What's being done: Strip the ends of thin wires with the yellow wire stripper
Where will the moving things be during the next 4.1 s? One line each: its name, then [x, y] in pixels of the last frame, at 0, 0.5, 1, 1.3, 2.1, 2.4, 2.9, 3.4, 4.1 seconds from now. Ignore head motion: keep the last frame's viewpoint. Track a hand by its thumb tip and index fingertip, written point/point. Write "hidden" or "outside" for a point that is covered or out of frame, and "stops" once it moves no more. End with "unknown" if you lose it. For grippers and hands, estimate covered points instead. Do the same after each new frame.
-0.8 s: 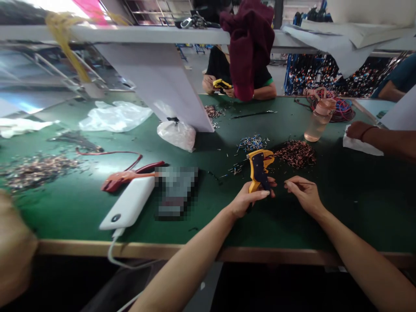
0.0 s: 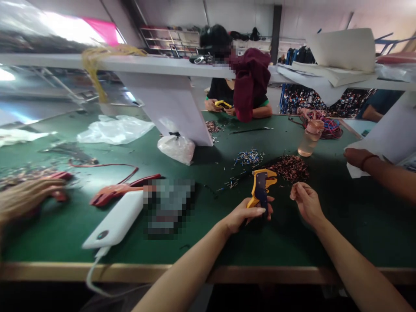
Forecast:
yellow and navy wire stripper: [261, 191] [267, 197] [265, 196] [263, 194] [252, 190] [252, 189] [256, 184] [262, 189] [261, 191]
thin black wire: [296, 185] [293, 185] [292, 186] [294, 185] [287, 197] [286, 198] [293, 196] [296, 202] [293, 205]
left hand: [263, 211]/[273, 200] [269, 220]/[276, 208] [273, 216]/[274, 213] [271, 214]/[269, 213] [260, 203]/[262, 194] [259, 202]/[260, 196] [263, 204]/[268, 193] [270, 211]/[273, 197] [274, 207]/[270, 206]
right hand: [296, 183]/[293, 187] [295, 184]/[290, 188] [292, 186]/[288, 189] [292, 184]/[288, 188] [275, 195]/[271, 197] [273, 196]/[269, 199] [280, 193]/[278, 198] [282, 196]/[279, 200] [278, 198]/[275, 204]

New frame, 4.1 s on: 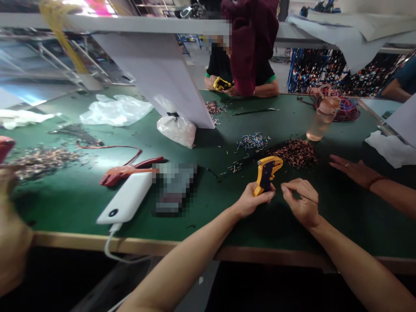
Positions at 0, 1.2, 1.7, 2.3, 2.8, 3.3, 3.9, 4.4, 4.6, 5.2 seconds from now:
yellow and navy wire stripper: [265, 177] [262, 173] [272, 183] [274, 186] [271, 182] [261, 173] [271, 181] stops
thin black wire: [299, 193] [301, 172] [300, 173] [298, 174] [300, 173] [304, 179] [300, 189] [300, 189] [300, 189] [303, 174]
left hand: [278, 195]/[274, 193] [266, 191]/[275, 185] [274, 207]/[282, 198] [278, 209]/[283, 203] [281, 202]/[272, 206] [272, 195]/[275, 183] [280, 205]/[280, 191] [281, 203]/[278, 196] [282, 202]/[274, 202] [272, 204]/[280, 197]
right hand: [283, 185]/[280, 191] [299, 171]/[298, 181] [300, 173]/[296, 179] [297, 174]/[294, 180] [299, 173]/[295, 179] [294, 176]/[293, 185] [285, 183]/[283, 192] [282, 185]/[282, 193] [283, 185]/[282, 193] [299, 173]/[297, 180]

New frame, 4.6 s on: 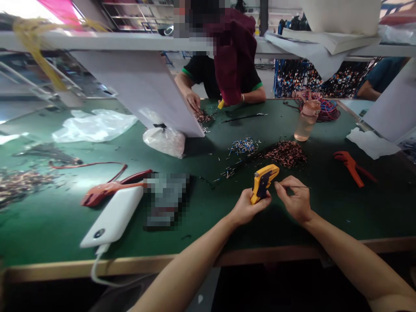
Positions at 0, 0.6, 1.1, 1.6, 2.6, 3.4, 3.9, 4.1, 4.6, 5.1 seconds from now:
yellow and navy wire stripper: [262, 184] [262, 183] [264, 186] [265, 187] [254, 175] [261, 180] [259, 180] [252, 174] [264, 185] [265, 188]
thin black wire: [291, 186] [292, 171] [290, 174] [292, 175] [288, 180] [291, 190] [291, 191] [291, 181] [289, 173] [286, 175]
left hand: [276, 200]/[268, 201] [266, 203]/[273, 196] [269, 207]/[275, 200] [275, 206]/[271, 207] [265, 194]/[271, 182] [272, 199]/[272, 192] [272, 194]/[262, 201] [264, 191]/[265, 189] [267, 207]/[275, 199] [269, 209]/[276, 201]
right hand: [275, 183]/[275, 192] [289, 171]/[288, 178] [285, 173]/[285, 179] [285, 173]/[285, 179] [277, 180]/[275, 184] [275, 184]/[272, 190] [274, 185]/[272, 192] [281, 179]/[279, 184] [287, 171]/[285, 177] [285, 173]/[283, 178]

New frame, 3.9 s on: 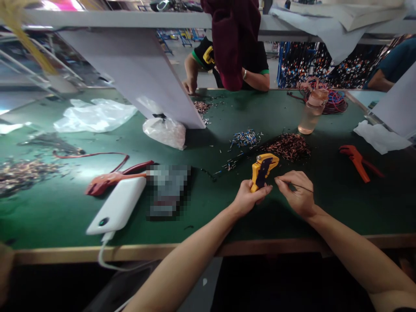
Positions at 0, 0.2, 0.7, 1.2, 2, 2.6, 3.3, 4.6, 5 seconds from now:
yellow and navy wire stripper: [261, 173] [254, 167] [267, 178] [267, 181] [264, 177] [259, 173] [254, 168] [262, 174] [262, 176]
thin black wire: [294, 185] [295, 175] [292, 167] [290, 168] [293, 166] [289, 173] [298, 169] [293, 184] [293, 185]
left hand: [275, 187]/[264, 194] [267, 184]/[268, 182] [269, 201]/[278, 192] [272, 203]/[278, 195] [274, 195]/[271, 196] unknown
right hand: [277, 179]/[274, 186] [284, 172]/[281, 178] [291, 165]/[289, 170] [288, 166]/[286, 171] [289, 164]/[289, 171] [278, 172]/[277, 177] [285, 166]/[284, 173] [276, 179]/[276, 186] [276, 179]/[276, 186]

